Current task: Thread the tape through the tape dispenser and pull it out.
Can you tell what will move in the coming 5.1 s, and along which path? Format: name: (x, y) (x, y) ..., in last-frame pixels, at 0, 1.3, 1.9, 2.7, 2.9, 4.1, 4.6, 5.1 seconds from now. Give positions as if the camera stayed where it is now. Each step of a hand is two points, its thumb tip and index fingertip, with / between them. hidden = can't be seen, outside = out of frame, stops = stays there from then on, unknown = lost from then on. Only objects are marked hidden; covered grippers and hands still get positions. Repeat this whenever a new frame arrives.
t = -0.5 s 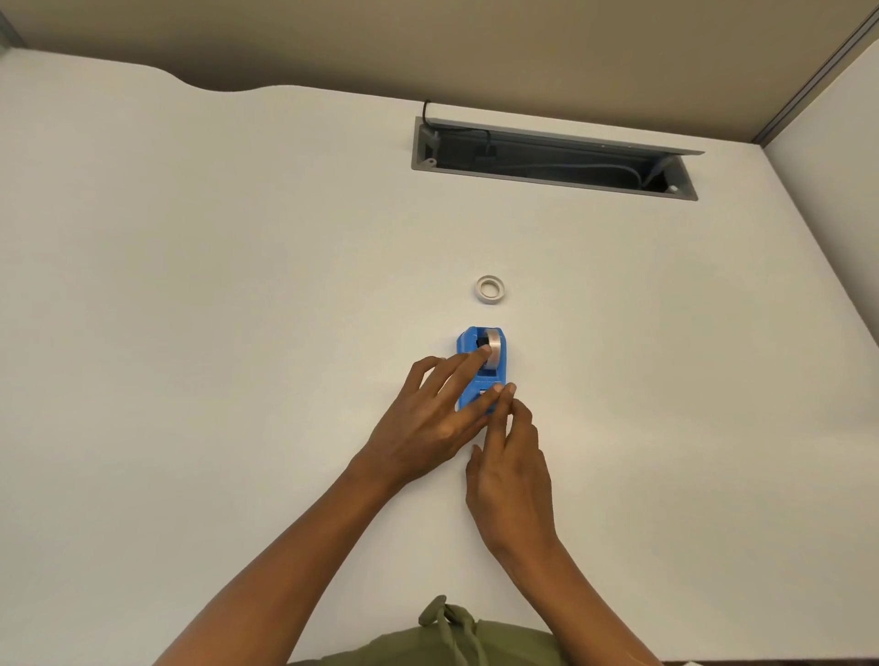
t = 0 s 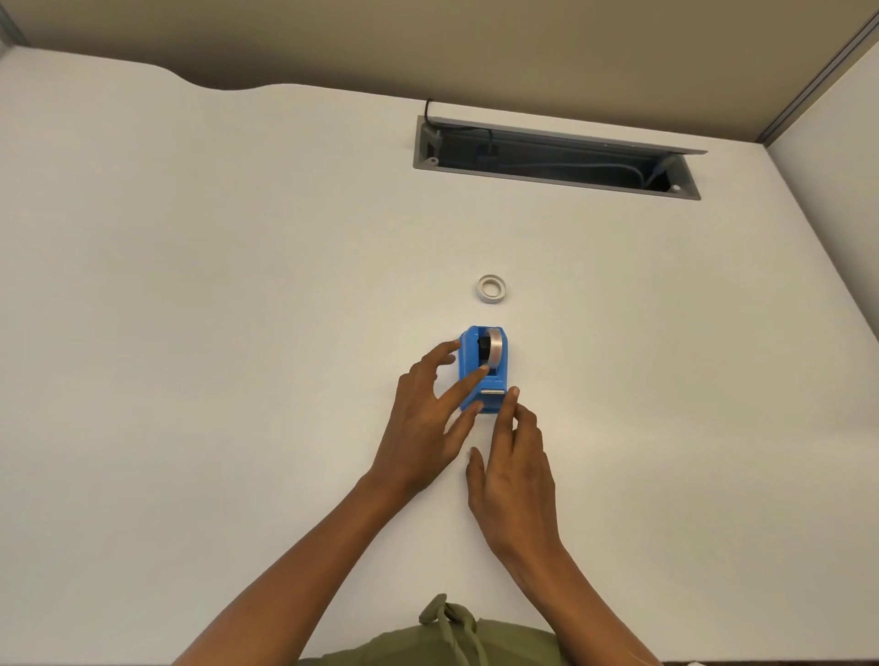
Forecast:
left hand: (476, 403)/(482, 364) (466, 354)/(495, 322) (466, 353)/(494, 323) (466, 354)/(495, 324) (467, 355)/(494, 325) (476, 371)/(494, 337) (473, 374)/(486, 326) (472, 372)/(485, 325)
right hand: (468, 446)/(509, 388) (483, 374)/(515, 346) (495, 367)/(522, 322) (510, 368)/(505, 355) (505, 375)/(506, 367) (505, 393)/(529, 385) stops

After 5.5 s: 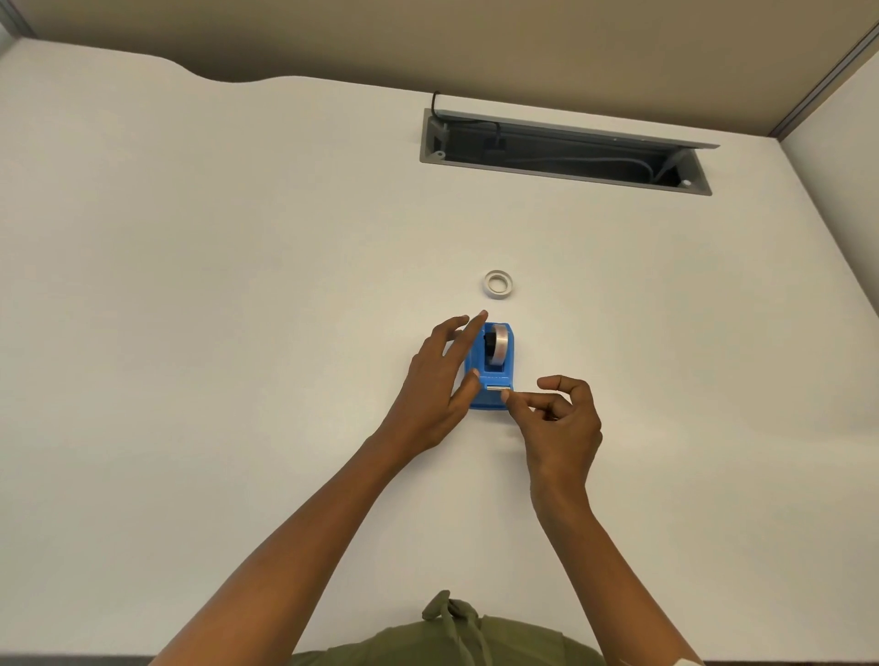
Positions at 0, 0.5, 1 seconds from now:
left hand: (475, 367)/(480, 309) (468, 363)/(466, 302) (464, 360)/(461, 299)

